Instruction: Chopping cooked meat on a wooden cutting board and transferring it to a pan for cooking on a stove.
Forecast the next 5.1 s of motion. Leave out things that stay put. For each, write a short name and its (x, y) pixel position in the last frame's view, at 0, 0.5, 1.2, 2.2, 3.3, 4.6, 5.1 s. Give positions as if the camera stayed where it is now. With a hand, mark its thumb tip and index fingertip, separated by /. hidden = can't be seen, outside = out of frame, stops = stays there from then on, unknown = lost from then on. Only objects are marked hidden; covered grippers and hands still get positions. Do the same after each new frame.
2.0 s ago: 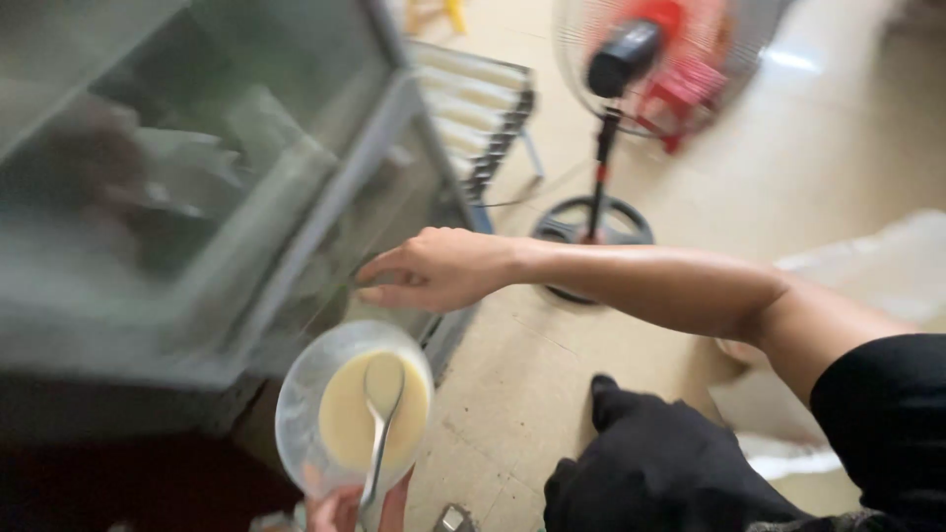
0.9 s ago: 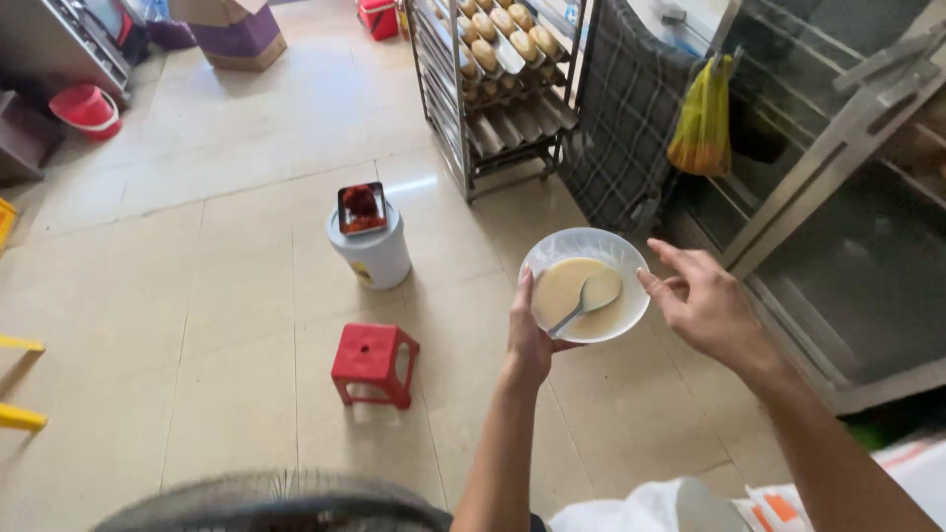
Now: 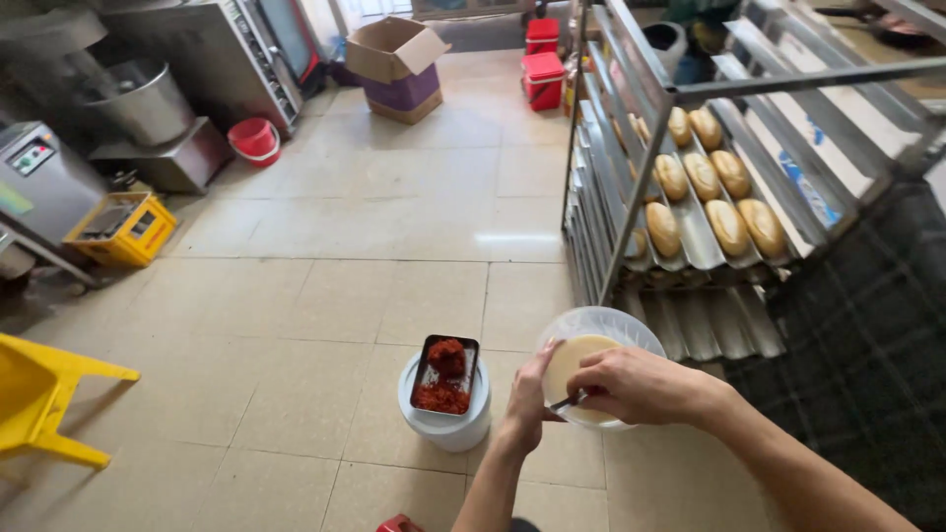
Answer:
translucent plastic bowl of butter: (599, 366) (489, 181) (458, 70) outside outside outside outside
metal spoon: (563, 403) (460, 182) (455, 16) outside outside outside outside
left hand: (546, 344)/(565, 340) (448, 167)/(455, 163) (430, 55)/(433, 65) outside outside outside outside
right hand: (589, 406)/(579, 402) (470, 180)/(474, 178) (461, 11)/(461, 9) outside outside outside outside

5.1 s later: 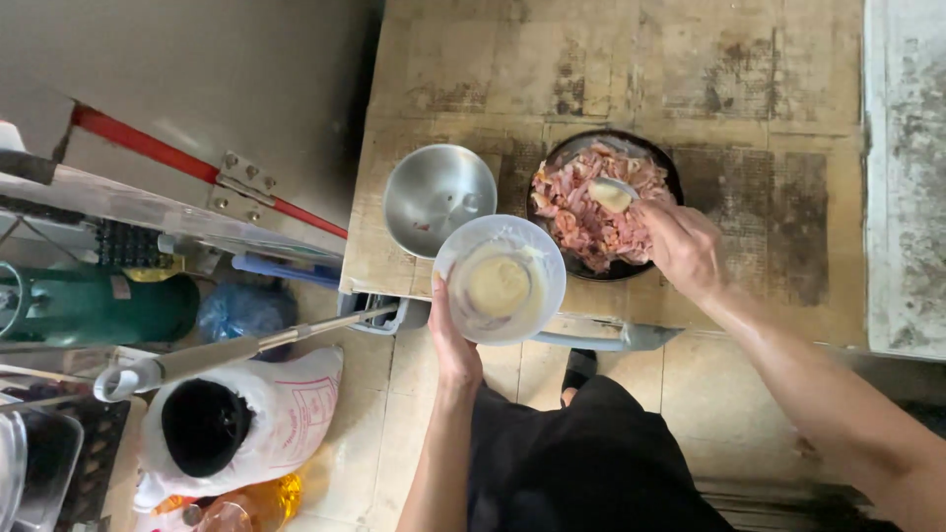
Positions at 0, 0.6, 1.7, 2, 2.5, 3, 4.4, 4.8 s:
translucent plastic bowl of butter: (500, 279) (527, 269) (520, 245) (464, 267) (468, 236) stops
metal spoon: (621, 195) (648, 145) (652, 143) (641, 171) (643, 175) (638, 186) (634, 194) (638, 182)
dollop of butter: (608, 195) (614, 148) (621, 143) (615, 173) (615, 174) (611, 187) (596, 194) (597, 173)
left hand: (435, 278)/(450, 264) (472, 259)/(478, 250) (472, 226)/(472, 219) (415, 252)/(415, 258) (435, 224)/(430, 235) (587, 244)/(609, 185) (531, 175)/(586, 151) (648, 210)/(630, 146)
right hand: (649, 213)/(639, 205) (678, 189)/(669, 177) (675, 180)/(665, 166) (665, 194)/(657, 182) (661, 192)/(653, 178) (652, 195)/(647, 185) (705, 170)/(682, 177) (677, 177)/(652, 176)

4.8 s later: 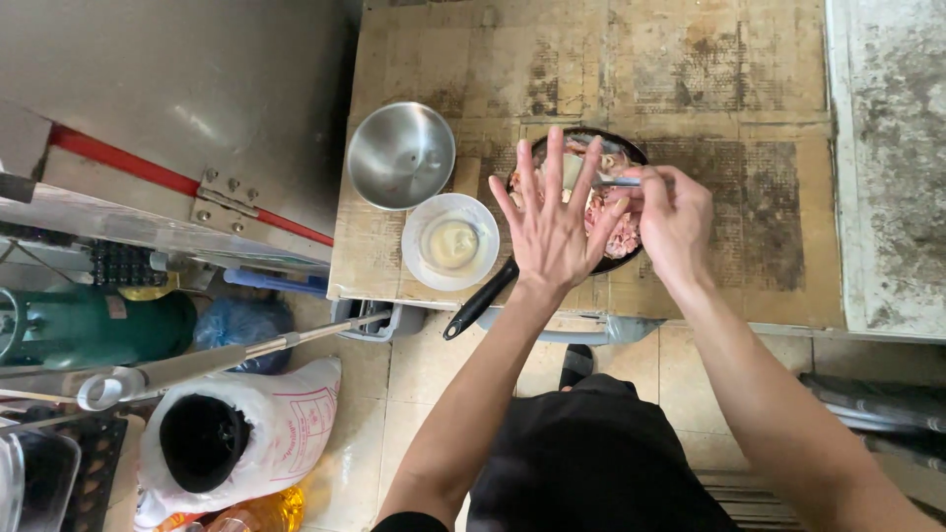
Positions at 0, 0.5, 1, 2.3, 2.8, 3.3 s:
metal spoon: (609, 180) (595, 149) (525, 182) (456, 231) (456, 231) hidden
black frying pan with chopped meat: (582, 199) (582, 199) (582, 199) (619, 193) hidden hidden
dollop of butter: (571, 173) (569, 201) (569, 201) (622, 177) hidden hidden
left hand: (619, 207)/(598, 145) (564, 222)/(567, 168) (459, 211)/(531, 177) (449, 337)/(482, 347) (338, 475)/(401, 441) outside
right hand: (644, 173)/(621, 174) (641, 147)/(620, 148) (573, 163)/(555, 172) (664, 306)/(678, 313) unknown

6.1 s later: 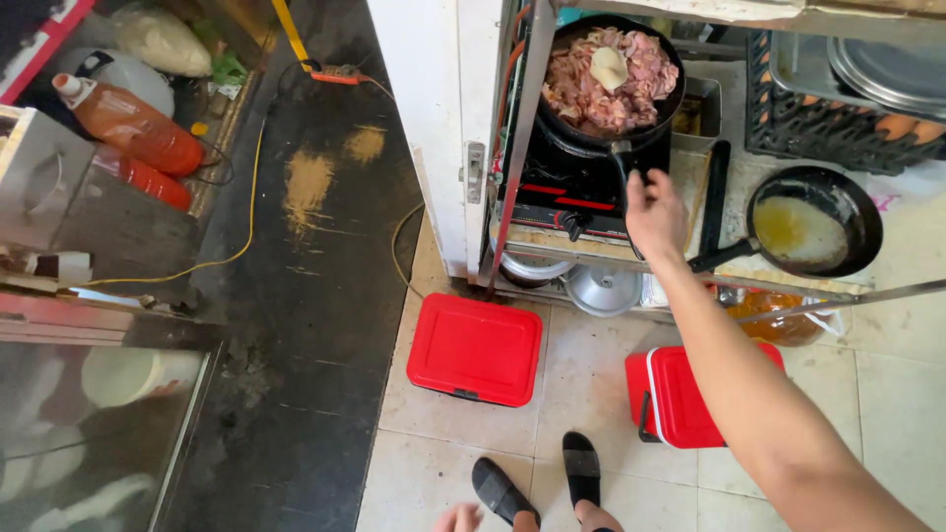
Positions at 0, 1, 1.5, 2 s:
left hand: (482, 489)/(485, 484) (535, 246)/(537, 200) (540, 246)/(540, 201) (557, 279)/(566, 225)
right hand: (635, 181)/(645, 179) (574, 228)/(559, 239) (594, 262)/(584, 260) (625, 307)/(608, 306)

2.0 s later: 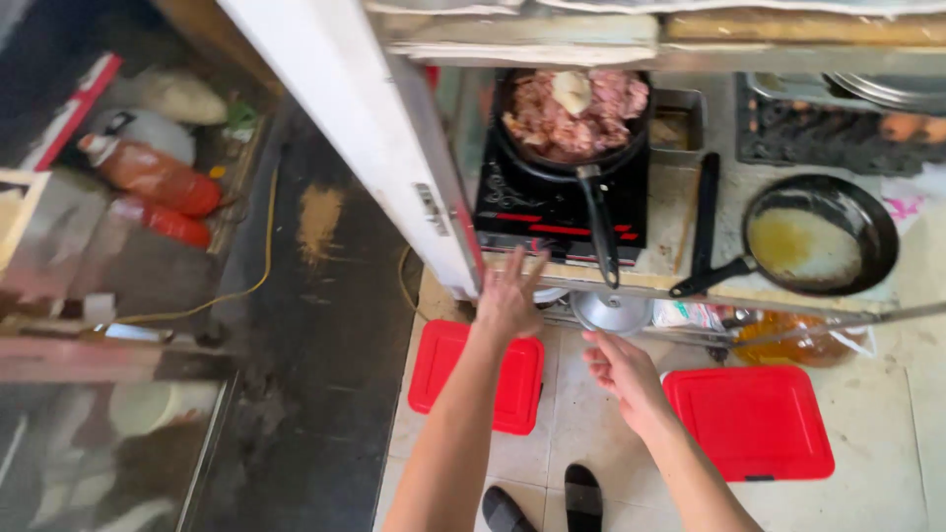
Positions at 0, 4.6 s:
round metal lid: (894, 89) (572, 110)
left hand: (533, 311)/(538, 256) outside/(441, 515)
right hand: (601, 339)/(586, 338) (534, 172)/(533, 180)

